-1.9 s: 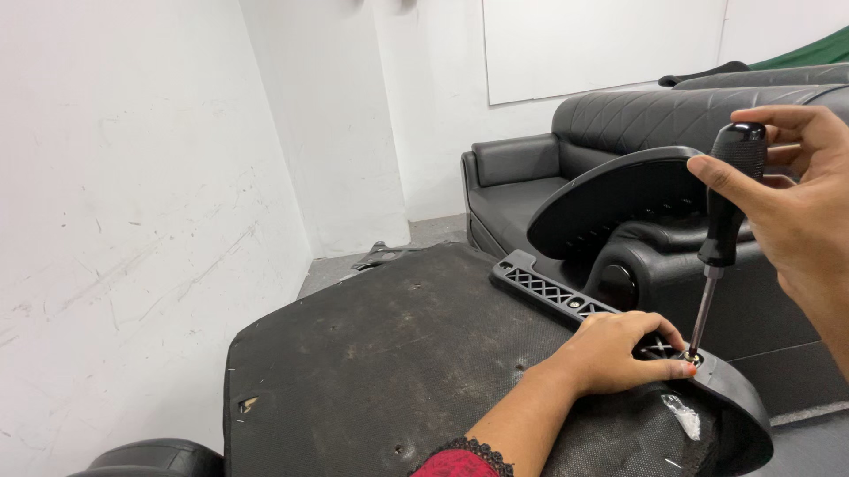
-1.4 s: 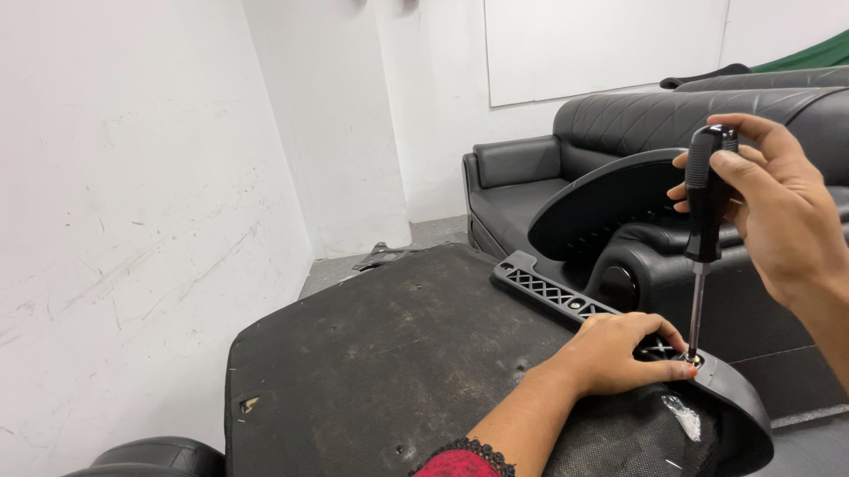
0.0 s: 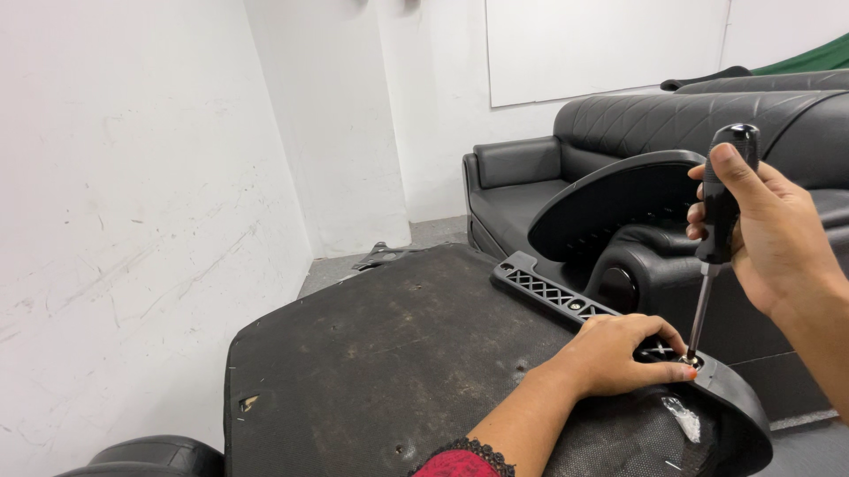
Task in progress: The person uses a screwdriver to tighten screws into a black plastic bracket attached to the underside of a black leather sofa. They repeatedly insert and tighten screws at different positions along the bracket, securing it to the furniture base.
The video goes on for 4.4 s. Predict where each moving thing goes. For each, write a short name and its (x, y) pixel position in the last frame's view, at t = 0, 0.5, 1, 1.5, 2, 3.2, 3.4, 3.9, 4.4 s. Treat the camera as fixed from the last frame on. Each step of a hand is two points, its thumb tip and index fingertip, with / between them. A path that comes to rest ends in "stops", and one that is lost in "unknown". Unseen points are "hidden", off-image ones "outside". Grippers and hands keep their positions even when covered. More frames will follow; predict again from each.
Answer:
black-handled screwdriver: (718, 241) (736, 240) (721, 238) (712, 242) (701, 237) (711, 232) (688, 237) (694, 228) (651, 289)
left hand: (692, 382)/(675, 357) (692, 382)/(675, 357) (693, 380)/(673, 357) (695, 381)/(678, 356) (694, 381)/(673, 356) (694, 382)/(676, 356) (695, 383)/(677, 357) (694, 372)/(682, 352) (673, 331)/(668, 359)
right hand: (720, 150)/(699, 176) (769, 164)/(755, 192) (775, 154)/(715, 204) (776, 163)/(695, 226) (711, 189)/(695, 202) (686, 240)/(714, 221) (686, 235)/(680, 228) (703, 216)/(681, 212) (647, 269)/(642, 284)

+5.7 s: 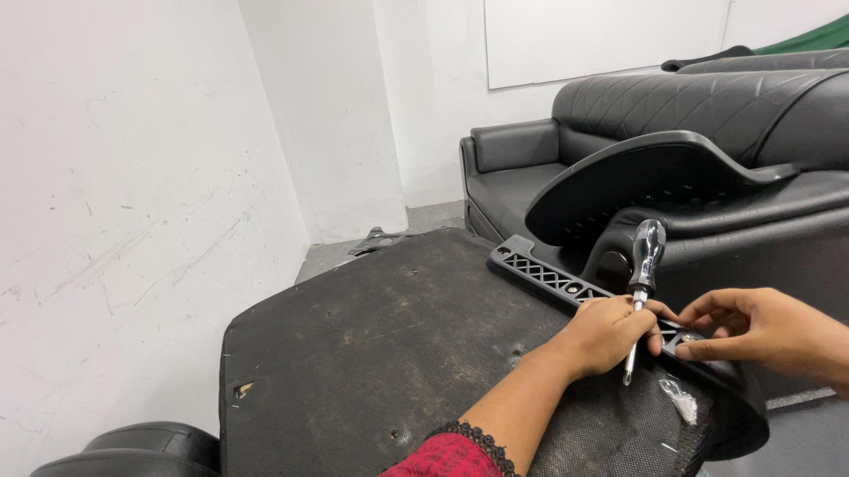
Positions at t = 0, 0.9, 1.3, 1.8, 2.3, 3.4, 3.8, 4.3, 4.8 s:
black-handled screwdriver: (641, 291) (641, 293) (640, 292) (641, 293) (641, 292) (633, 292) (643, 295) (653, 297) (665, 306)
brass-colored screw: (688, 341) (691, 339) (689, 339) (689, 337) (689, 335) (704, 323) (766, 356) (832, 438) outside
left hand: (650, 318)/(673, 335) (651, 318)/(673, 331) (652, 318)/(670, 338) (652, 318)/(662, 348) (650, 315)/(658, 346) (641, 317)/(659, 328) (651, 318)/(652, 347) (665, 320)/(656, 361) (676, 328)/(666, 370)
right hand: (683, 351)/(689, 328) (693, 345)/(690, 338) (686, 347)/(696, 343) (688, 352)/(699, 335) (689, 352)/(694, 326) (704, 318)/(705, 314) (767, 354)/(756, 351) (845, 438)/(833, 438) outside

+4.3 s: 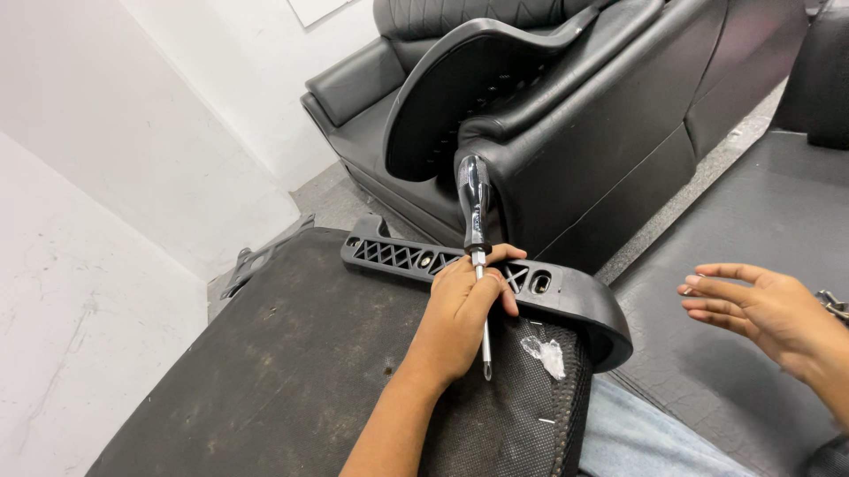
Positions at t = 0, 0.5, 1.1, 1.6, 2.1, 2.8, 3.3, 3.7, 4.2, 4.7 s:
black-handled screwdriver: (478, 249) (493, 253) (489, 253) (480, 246) (507, 234) (513, 258) (477, 161) (423, 127) (411, 142) (408, 145)
brass-colored screw: (691, 286) (763, 314) hidden hidden hidden (677, 354) hidden hidden hidden hidden
left hand: (491, 272)/(503, 312) (506, 274)/(516, 315) (499, 277)/(510, 315) (491, 281)/(500, 308) (453, 251)/(469, 272) (439, 256)/(431, 247) (433, 252)/(440, 243) (431, 247)/(436, 232) (434, 251)/(446, 237) (434, 252)/(446, 241)
right hand: (702, 279)/(696, 280) (778, 320)/(778, 325) (683, 268)/(683, 264) (504, 219)/(500, 202) (504, 205)/(503, 218) (505, 223)/(509, 236) (478, 127)/(482, 134) (404, 108)/(418, 75) (388, 127)/(402, 76) (389, 133)/(397, 84)

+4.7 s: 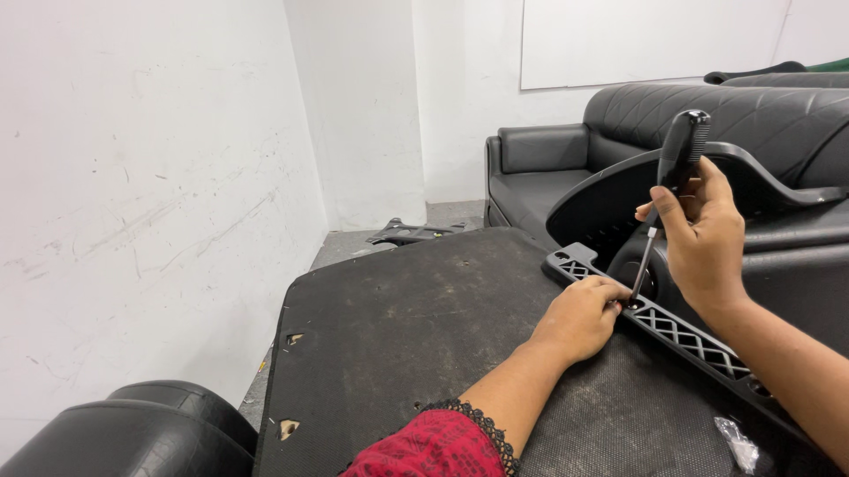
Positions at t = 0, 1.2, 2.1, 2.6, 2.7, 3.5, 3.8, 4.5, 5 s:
black-handled screwdriver: (662, 205) (667, 210) (663, 207) (666, 206) (659, 205) (679, 208) (656, 207) (631, 209) (628, 211)
left hand: (618, 303)/(629, 300) (610, 316)/(626, 306) (613, 317)/(628, 303) stops
right hand: (656, 189)/(680, 155) (680, 193)/(658, 188) (679, 200)/(649, 198) (646, 216)/(653, 198) (647, 215)/(665, 196) (650, 211)/(655, 194) (647, 211)/(657, 198) (624, 201)/(624, 206) (646, 200)/(626, 203)

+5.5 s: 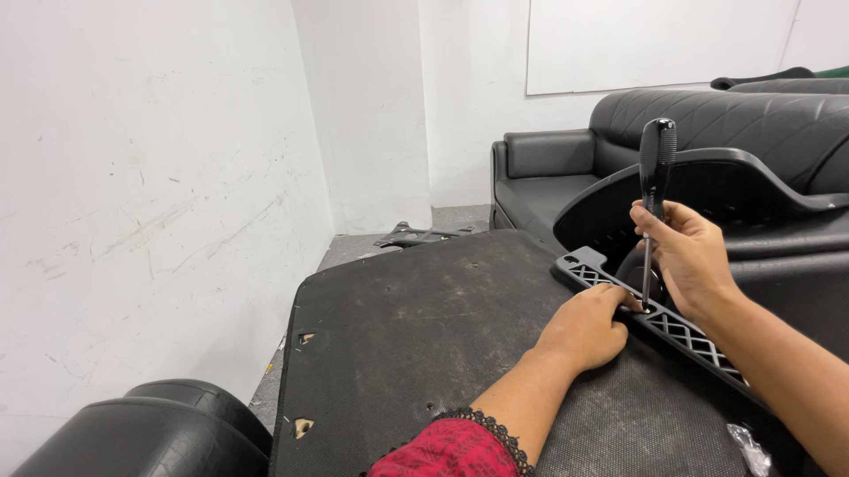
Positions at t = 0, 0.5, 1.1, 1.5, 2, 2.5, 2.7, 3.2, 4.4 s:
right hand: (638, 213)/(638, 210) (665, 210)/(673, 177) (665, 204)/(725, 128) (655, 196)/(697, 112) (666, 198)/(702, 113) (644, 195)/(692, 117) (657, 194)/(701, 112) (641, 206)/(685, 116) (634, 214)/(682, 116)

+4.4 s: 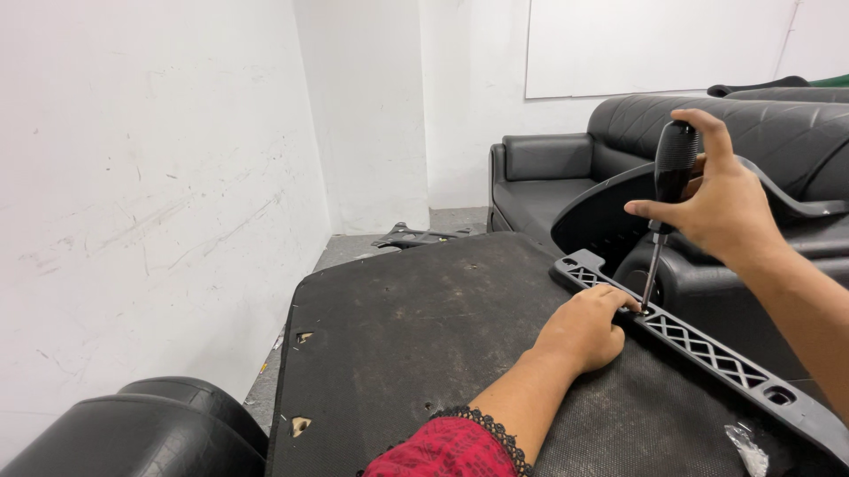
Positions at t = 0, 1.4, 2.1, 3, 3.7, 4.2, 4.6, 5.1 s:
right hand: (635, 217)/(685, 121) (640, 214)/(675, 115) (643, 218)/(679, 114) (655, 224)/(703, 120) (657, 217)/(720, 131) (657, 201)/(712, 124) (655, 192)/(692, 112) (634, 189)/(667, 125)

